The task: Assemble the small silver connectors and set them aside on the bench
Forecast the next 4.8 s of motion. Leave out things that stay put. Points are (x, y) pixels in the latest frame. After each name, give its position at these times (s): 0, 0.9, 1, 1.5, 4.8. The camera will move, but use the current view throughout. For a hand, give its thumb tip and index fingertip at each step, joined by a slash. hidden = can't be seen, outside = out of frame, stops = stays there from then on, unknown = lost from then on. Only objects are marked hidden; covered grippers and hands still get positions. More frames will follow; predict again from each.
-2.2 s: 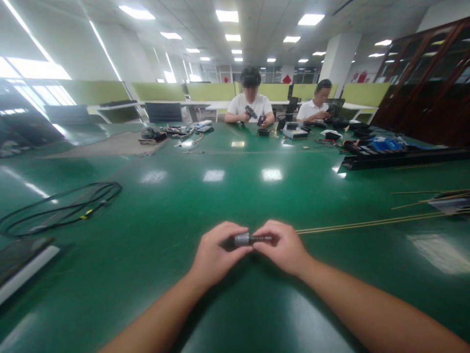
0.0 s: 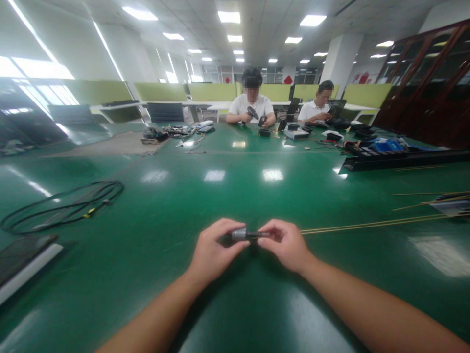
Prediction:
right hand: (259, 241)/(260, 237) (260, 238)/(262, 235) (261, 237)/(262, 234) (261, 236)/(263, 233) (246, 266)/(249, 261)

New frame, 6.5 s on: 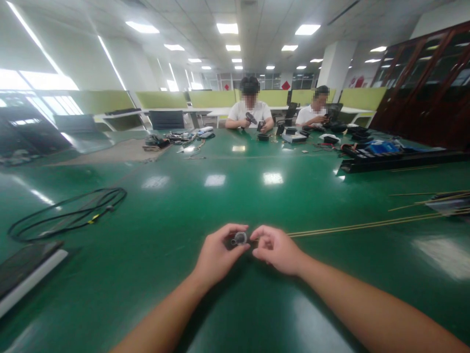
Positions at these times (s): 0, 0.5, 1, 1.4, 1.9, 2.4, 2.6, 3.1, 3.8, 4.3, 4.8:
left hand: (247, 246)/(247, 232) (250, 241)/(247, 231) (250, 240)/(246, 231) (247, 237)/(243, 229) (248, 242)/(245, 232) (249, 245)/(247, 236) (250, 246)/(249, 236) (254, 249)/(253, 235) (254, 253)/(254, 238) stops
right hand: (254, 254)/(252, 243) (254, 255)/(253, 244) (254, 255)/(258, 247) (257, 257)/(261, 251) (256, 257)/(254, 245) (255, 256)/(253, 243) (255, 256)/(253, 241) (256, 247)/(255, 237) (255, 246)/(254, 243) stops

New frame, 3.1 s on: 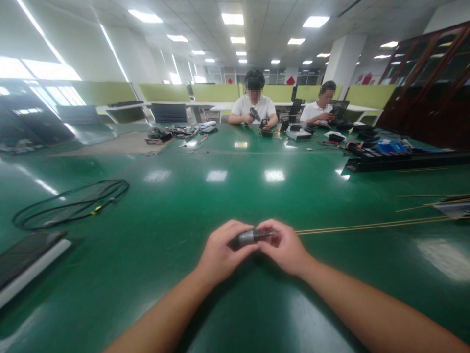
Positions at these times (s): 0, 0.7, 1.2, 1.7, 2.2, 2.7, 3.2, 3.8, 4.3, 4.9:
left hand: (257, 246)/(255, 232) (257, 249)/(256, 234) (256, 250)/(255, 233) (256, 250)/(255, 234) (256, 249)/(255, 234) (255, 248)/(255, 233) (254, 247)/(253, 232) (252, 245)/(251, 230) (250, 242)/(250, 228) (248, 239)/(248, 225)
right hand: (258, 244)/(257, 234) (258, 243)/(256, 239) (258, 244)/(257, 241) (258, 244)/(259, 241) (258, 245)/(260, 241) (259, 243)/(260, 241) (258, 241)/(261, 240) (260, 238)/(262, 237) (262, 236)/(264, 236) (264, 233)/(267, 233)

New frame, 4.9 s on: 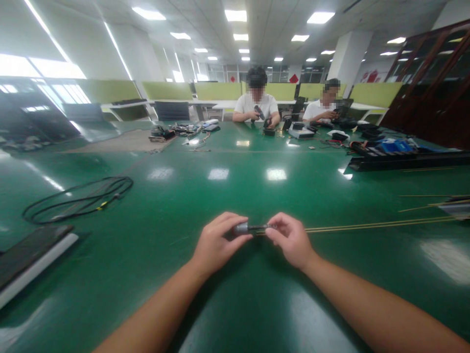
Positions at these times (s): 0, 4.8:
right hand: (266, 230)/(269, 230) (251, 259)/(256, 258)

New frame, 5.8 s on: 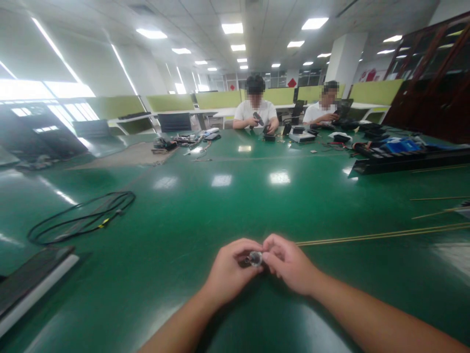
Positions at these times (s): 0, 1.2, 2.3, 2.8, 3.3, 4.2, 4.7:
small silver connector with dark shaft: (255, 259) (254, 243) (259, 248) (259, 247) (259, 246) (256, 244) (254, 242)
left hand: (264, 266)/(265, 253) (260, 250)/(258, 238) (262, 254)/(263, 241) (261, 253)/(262, 240) (262, 254)/(262, 240) (259, 250)/(258, 238) (256, 246)/(256, 235)
right hand: (262, 255)/(264, 255) (264, 256)/(264, 236) (266, 254)/(267, 249) (264, 255)/(268, 250) (263, 255)/(269, 250) (266, 249)/(271, 248) (268, 246)/(272, 243)

